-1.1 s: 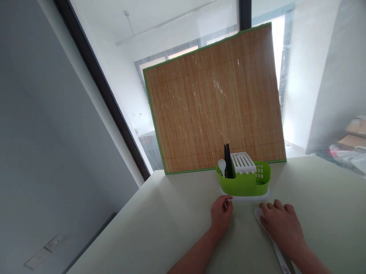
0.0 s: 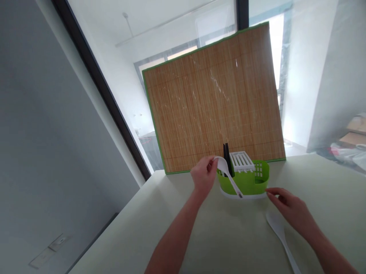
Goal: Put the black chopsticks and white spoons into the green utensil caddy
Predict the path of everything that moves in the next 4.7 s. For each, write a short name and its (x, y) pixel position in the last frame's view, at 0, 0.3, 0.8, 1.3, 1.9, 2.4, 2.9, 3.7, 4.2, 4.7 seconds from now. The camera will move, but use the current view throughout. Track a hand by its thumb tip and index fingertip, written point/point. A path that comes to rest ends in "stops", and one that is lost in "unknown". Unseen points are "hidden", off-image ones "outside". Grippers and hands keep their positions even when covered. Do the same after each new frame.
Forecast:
white plastic spoon: (229, 175) (220, 158) (223, 167) (222, 167) (222, 167) (222, 167) (222, 167) hidden hidden hidden
white plastic spoon: (283, 239) (283, 239) (283, 239) (283, 239) (279, 232) (255, 208) (254, 210) (222, 166) stops
left hand: (217, 162)/(217, 162) (214, 145)/(213, 145) (220, 158)/(218, 159) (217, 168)/(216, 163) (236, 206)/(239, 201) (236, 204)/(238, 200) (248, 203)/(246, 203) (218, 159)/(216, 162) (219, 164)/(215, 157) (233, 212)/(237, 205)
right hand: (268, 195)/(266, 194) (274, 200)/(273, 202) (273, 203)/(271, 205) (269, 205)/(273, 212) (269, 210)/(274, 217) (261, 204)/(257, 197) (259, 205)/(254, 197) (251, 207)/(247, 204) (249, 209)/(245, 208) (244, 211)/(241, 214)

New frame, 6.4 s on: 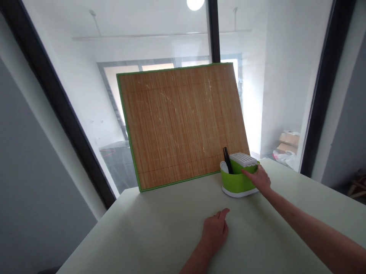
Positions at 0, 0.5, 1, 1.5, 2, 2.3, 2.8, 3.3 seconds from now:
green utensil caddy: (239, 178) (267, 166) (268, 165) stops
left hand: (224, 224)/(229, 210) (223, 223)/(227, 210) (222, 223)/(227, 211) (226, 225)/(232, 219) (238, 234)/(238, 235) (235, 232)/(240, 230) (237, 235)/(242, 233) (235, 238)/(241, 233)
right hand: (242, 169)/(254, 167) (270, 159)/(280, 157) (273, 158)/(282, 155) (241, 203)/(238, 200) (222, 220)/(223, 223) (222, 222)/(224, 226) (224, 224)/(228, 228) (225, 229)/(226, 229)

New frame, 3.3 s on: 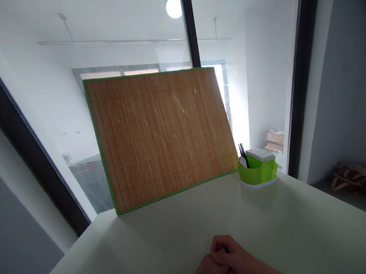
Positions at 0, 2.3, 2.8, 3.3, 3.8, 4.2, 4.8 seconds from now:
green utensil caddy: (257, 170) hidden (256, 171) (253, 173) (219, 202) (217, 207) (214, 216)
left hand: (227, 265)/(233, 257) (228, 265)/(225, 272) (228, 266)/(226, 270) (229, 267)/(227, 268) (230, 269)/(227, 270) (231, 269)/(228, 270) (227, 264)/(226, 263)

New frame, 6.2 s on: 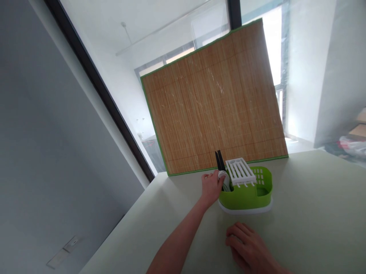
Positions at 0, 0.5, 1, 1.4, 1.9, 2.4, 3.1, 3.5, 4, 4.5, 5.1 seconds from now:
bunch of black chopsticks: (222, 167) (222, 167) (222, 167) (222, 167) (222, 167) (222, 167) (222, 167) (224, 171) (221, 173) (222, 173) (209, 164)
bunch of white plastic spoons: (225, 181) (199, 170) (144, 227) (138, 240) (140, 242) (140, 242) (140, 239) stops
left hand: (223, 175)/(222, 177) (187, 159)/(191, 159) (155, 205)/(155, 203) (149, 216)/(149, 214) (151, 217)/(152, 214) (150, 215)/(150, 212) (205, 168)/(202, 164) (224, 159)/(225, 163) (222, 164)/(225, 170) (228, 172)/(226, 180) (204, 154)/(211, 161)
right hand: (236, 246)/(228, 248) (238, 247)/(229, 249) (236, 252)/(229, 257) (235, 252)/(229, 256) (235, 251)/(229, 256) (237, 252)/(230, 255) (236, 250)/(229, 254) (237, 251)/(230, 253) (237, 252)/(231, 254) stops

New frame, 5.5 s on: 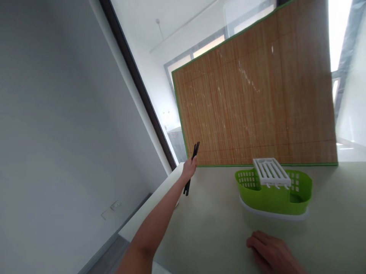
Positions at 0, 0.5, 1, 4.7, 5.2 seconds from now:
bunch of black chopsticks: (192, 167) (157, 195) (163, 199) (157, 211) (157, 211)
bunch of white plastic spoons: (167, 213) (167, 213) (167, 213) (167, 212) (183, 207)
left hand: (196, 156)/(196, 163) (162, 194)/(160, 198) (167, 196)/(164, 199) (169, 216)/(165, 208) unknown

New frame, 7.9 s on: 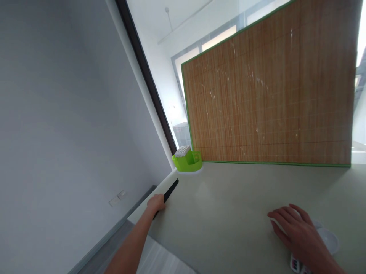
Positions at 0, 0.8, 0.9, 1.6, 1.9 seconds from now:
bunch of black chopsticks: (166, 196) (167, 193) (172, 194) (268, 219) (270, 221)
left hand: (163, 207)/(162, 202) (164, 200)/(164, 199) (169, 201)/(170, 199) (254, 233)/(254, 221) (262, 246)/(265, 238)
right hand: (274, 223)/(268, 217) (272, 223)/(265, 220) (272, 222)/(265, 220) (264, 226)/(257, 220) (265, 229)/(266, 234)

